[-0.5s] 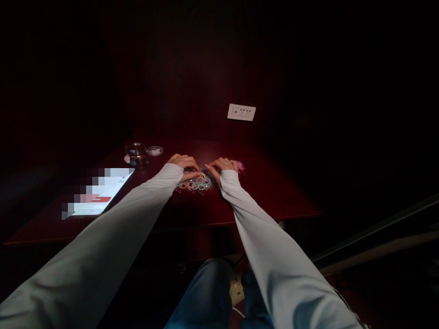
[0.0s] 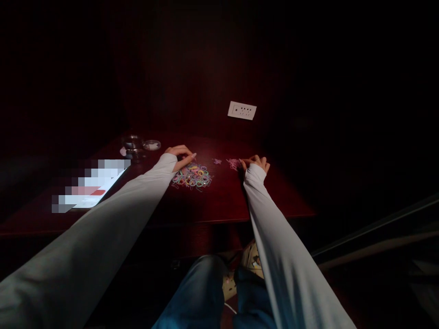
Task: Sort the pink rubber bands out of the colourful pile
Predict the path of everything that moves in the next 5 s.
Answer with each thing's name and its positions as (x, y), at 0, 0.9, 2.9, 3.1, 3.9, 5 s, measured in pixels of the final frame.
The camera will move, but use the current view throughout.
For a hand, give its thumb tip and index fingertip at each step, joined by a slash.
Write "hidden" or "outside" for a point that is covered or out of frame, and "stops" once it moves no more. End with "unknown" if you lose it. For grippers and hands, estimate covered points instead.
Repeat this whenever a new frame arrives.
left hand: (196, 155)/(194, 161) (193, 154)/(193, 162) (185, 144)/(186, 157) stops

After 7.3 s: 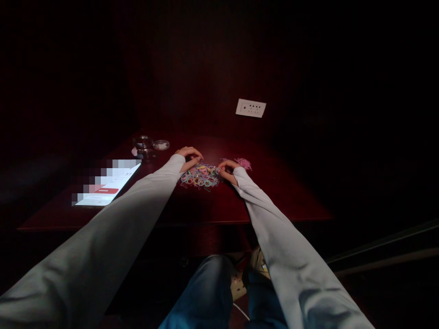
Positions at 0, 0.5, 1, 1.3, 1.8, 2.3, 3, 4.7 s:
left hand: (199, 158)/(201, 160) (205, 164)/(206, 163) (203, 163)/(204, 164) (202, 162)/(204, 163) (201, 162)/(204, 163) (202, 162)/(204, 164) (210, 167)/(210, 166) (188, 146)/(186, 156)
right hand: (216, 169)/(217, 170) (205, 165)/(210, 172) (208, 167)/(212, 167) (209, 168)/(209, 167) (210, 173)/(208, 169) (204, 175)/(210, 175) (217, 154)/(216, 157) (214, 169)/(225, 180)

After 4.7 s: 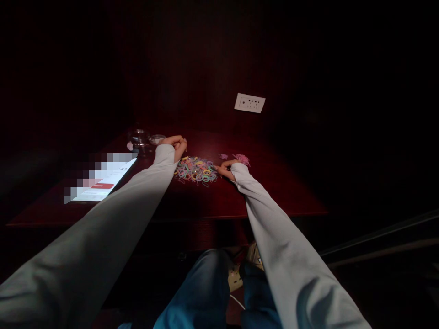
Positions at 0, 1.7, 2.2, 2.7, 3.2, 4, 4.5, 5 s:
pinkish-purple rubber band: hidden hidden hidden hidden hidden (219, 168) (220, 164) (225, 155)
left hand: (185, 141)/(183, 151) (190, 144)/(187, 154) (190, 145)/(188, 155) stops

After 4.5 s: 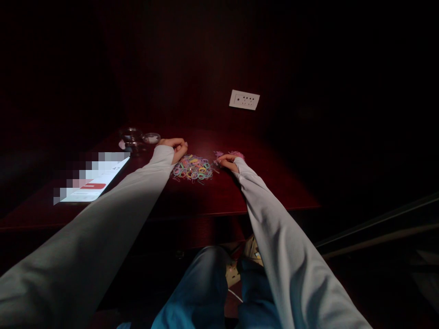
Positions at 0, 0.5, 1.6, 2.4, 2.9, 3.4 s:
pinkish-purple rubber band: (215, 162) (220, 152) (226, 152) (218, 152) hidden hidden
right hand: (216, 161)/(216, 162) (221, 150)/(221, 153) (228, 152)/(225, 151) (220, 151)/(220, 152) (240, 145)/(238, 147) (255, 151)/(248, 151)

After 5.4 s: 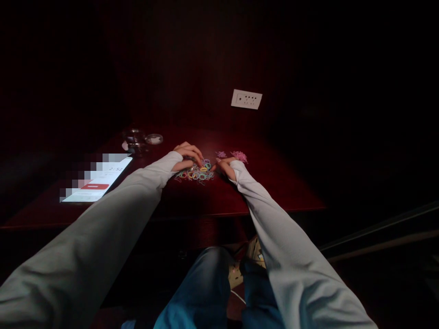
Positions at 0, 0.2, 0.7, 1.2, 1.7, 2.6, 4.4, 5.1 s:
pinkish-purple rubber band: hidden hidden hidden (202, 175) (215, 156) (211, 158) (223, 152) hidden
left hand: (193, 163)/(200, 167) (192, 155)/(195, 161) (185, 147)/(186, 154) (186, 148)/(187, 156) (202, 153)/(211, 145) (208, 159)/(209, 160) (197, 145)/(203, 155) (195, 142)/(203, 155)
right hand: (214, 159)/(212, 170) (204, 173)/(207, 171) (193, 181)/(207, 183) (202, 174)/(207, 179) (212, 149)/(216, 164) (208, 151)/(218, 168) (225, 147)/(226, 152) (213, 157)/(214, 160)

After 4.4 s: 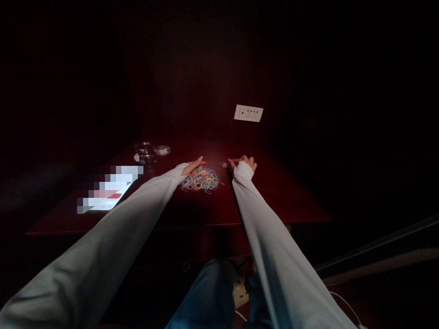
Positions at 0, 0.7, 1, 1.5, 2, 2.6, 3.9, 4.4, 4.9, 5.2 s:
left hand: (202, 156)/(208, 165) (201, 155)/(207, 166) (203, 155)/(206, 165) (205, 169)/(206, 170) (202, 165)/(202, 168) (202, 167)/(202, 170) stops
right hand: (228, 158)/(230, 162) (217, 168)/(219, 171) (207, 172)/(207, 178) (207, 172)/(207, 181) (204, 180)/(203, 180) (209, 175)/(207, 185) (205, 181)/(204, 181) (204, 187)/(203, 183) (204, 183)/(204, 180) (206, 176)/(208, 177)

